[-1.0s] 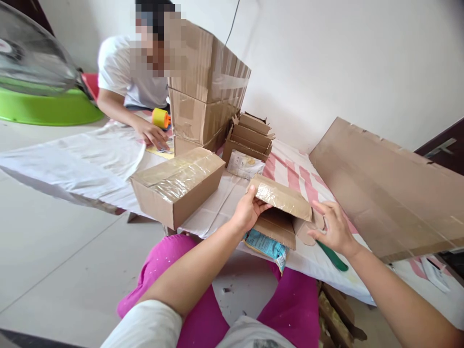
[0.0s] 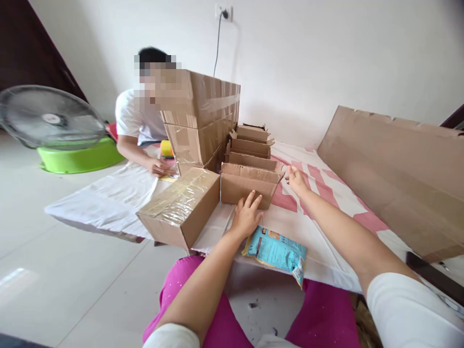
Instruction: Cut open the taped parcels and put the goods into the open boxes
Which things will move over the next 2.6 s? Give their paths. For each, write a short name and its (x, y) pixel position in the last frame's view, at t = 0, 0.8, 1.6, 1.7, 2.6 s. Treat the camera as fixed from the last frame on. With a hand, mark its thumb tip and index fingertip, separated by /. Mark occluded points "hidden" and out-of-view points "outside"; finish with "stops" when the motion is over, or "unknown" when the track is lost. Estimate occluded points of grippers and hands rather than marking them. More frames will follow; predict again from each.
blue snack packet: (276, 251) (300, 237) (250, 205) (241, 205) (244, 189)
left hand: (259, 212)/(261, 196) (275, 232)/(277, 229) (235, 214)/(225, 203) (233, 215)/(221, 204) (251, 197)/(244, 188)
right hand: (286, 164)/(282, 171) (311, 237)/(308, 238) (273, 210)/(271, 206) (265, 214)/(266, 207) (267, 216)/(265, 215)

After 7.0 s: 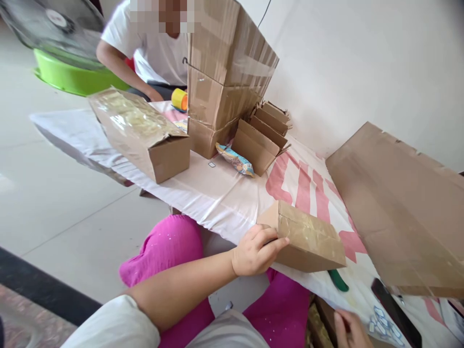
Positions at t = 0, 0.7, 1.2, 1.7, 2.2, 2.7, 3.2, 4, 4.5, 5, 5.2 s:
green utility knife: (337, 279) (376, 247) (303, 211) (307, 215) (308, 218) (342, 241) (325, 216) (307, 211) (303, 214) (320, 224) (336, 235)
left hand: (276, 248)/(288, 240) (272, 241)/(285, 237) (276, 242)/(282, 234) (276, 240)/(281, 233) stops
right hand: (335, 312)/(332, 308) (377, 248)/(372, 234) (310, 217)/(299, 203) (311, 220)/(298, 204) (314, 222)/(300, 209) (349, 244)/(332, 233) (332, 218)/(318, 208) (314, 215)/(302, 206) (307, 218)/(298, 210) (324, 231)/(314, 221) (340, 240)/(328, 231)

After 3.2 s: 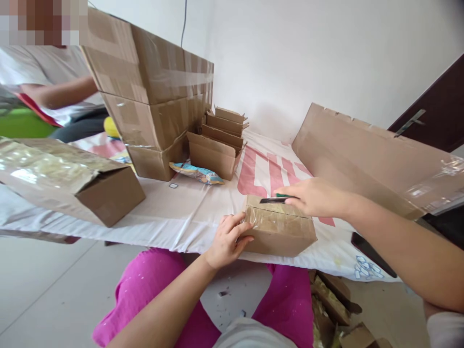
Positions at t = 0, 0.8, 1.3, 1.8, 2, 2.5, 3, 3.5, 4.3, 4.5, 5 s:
green utility knife: (281, 199) (264, 200) (263, 204) (282, 207) (296, 212) (322, 210) (275, 208) (328, 226) (325, 249) stops
right hand: (288, 199)/(277, 194) (272, 202)/(263, 197) (269, 207)/(262, 202) (289, 212)/(280, 206) (303, 215)/(294, 210) (327, 212)/(315, 206) (282, 211)/(274, 205) (335, 227)/(323, 220) (307, 205)/(306, 193) (264, 212)/(257, 194) (266, 182)/(266, 185)

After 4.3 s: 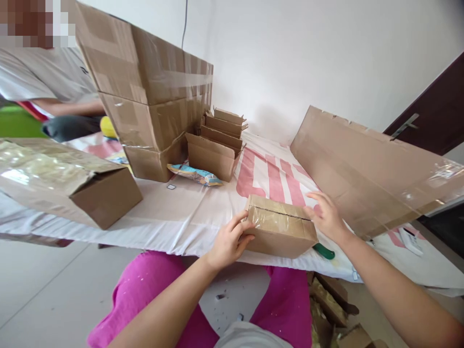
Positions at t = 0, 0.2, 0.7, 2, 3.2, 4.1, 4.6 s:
taped cardboard parcel: (280, 228) (279, 230) (281, 224) (276, 220) (262, 212) (258, 218) (247, 186)
yellow snack box: hidden hidden hidden (266, 218) (266, 218) (286, 202) (303, 221)
left hand: (250, 234)/(253, 225) (249, 233)/(253, 224) (249, 235)/(255, 228) (254, 248)/(259, 238) (226, 224)/(226, 200) (229, 222)/(227, 216) (217, 209)/(210, 204)
right hand: (306, 206)/(305, 195) (263, 214)/(257, 195) (265, 183)/(265, 186) (267, 246)/(267, 245) (289, 241)/(288, 227) (304, 224)/(305, 201) (312, 227)/(312, 215)

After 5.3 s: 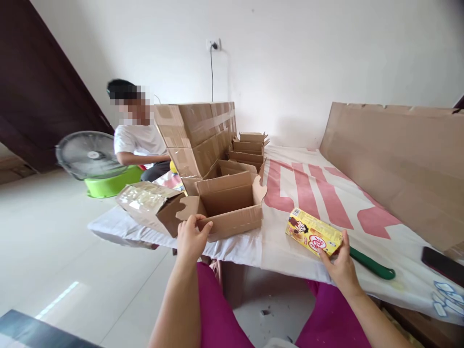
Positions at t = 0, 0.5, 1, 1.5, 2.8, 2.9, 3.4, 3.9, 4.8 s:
taped cardboard parcel: (228, 206) (231, 199) (232, 199) (232, 199) (232, 199) (232, 199) (232, 199) (241, 188) (239, 175)
yellow snack box: (314, 235) (314, 235) (313, 234) (311, 232) (305, 218) (290, 226) (220, 222) (231, 207) (234, 187)
left hand: (208, 223)/(204, 220) (227, 222)/(204, 207) (275, 254)/(282, 247) (275, 252)/(279, 240) (296, 232)/(287, 217) (283, 245)/(274, 229) (220, 232)/(199, 218) (246, 220)/(227, 204) (249, 196)/(234, 183)
right hand: (319, 249)/(345, 232) (319, 250)/(342, 232) (319, 250)/(324, 241) (325, 252)/(325, 242) unknown

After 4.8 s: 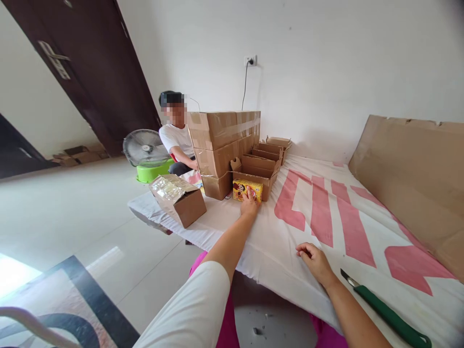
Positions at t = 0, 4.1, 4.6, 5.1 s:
taped cardboard parcel: (178, 199) hidden (292, 246) (292, 246)
small white label sticker: hidden (247, 250) (297, 305) (299, 298)
left hand: (260, 204)/(247, 188) (248, 252)/(242, 250) (289, 305)/(291, 314) (292, 301)/(293, 297)

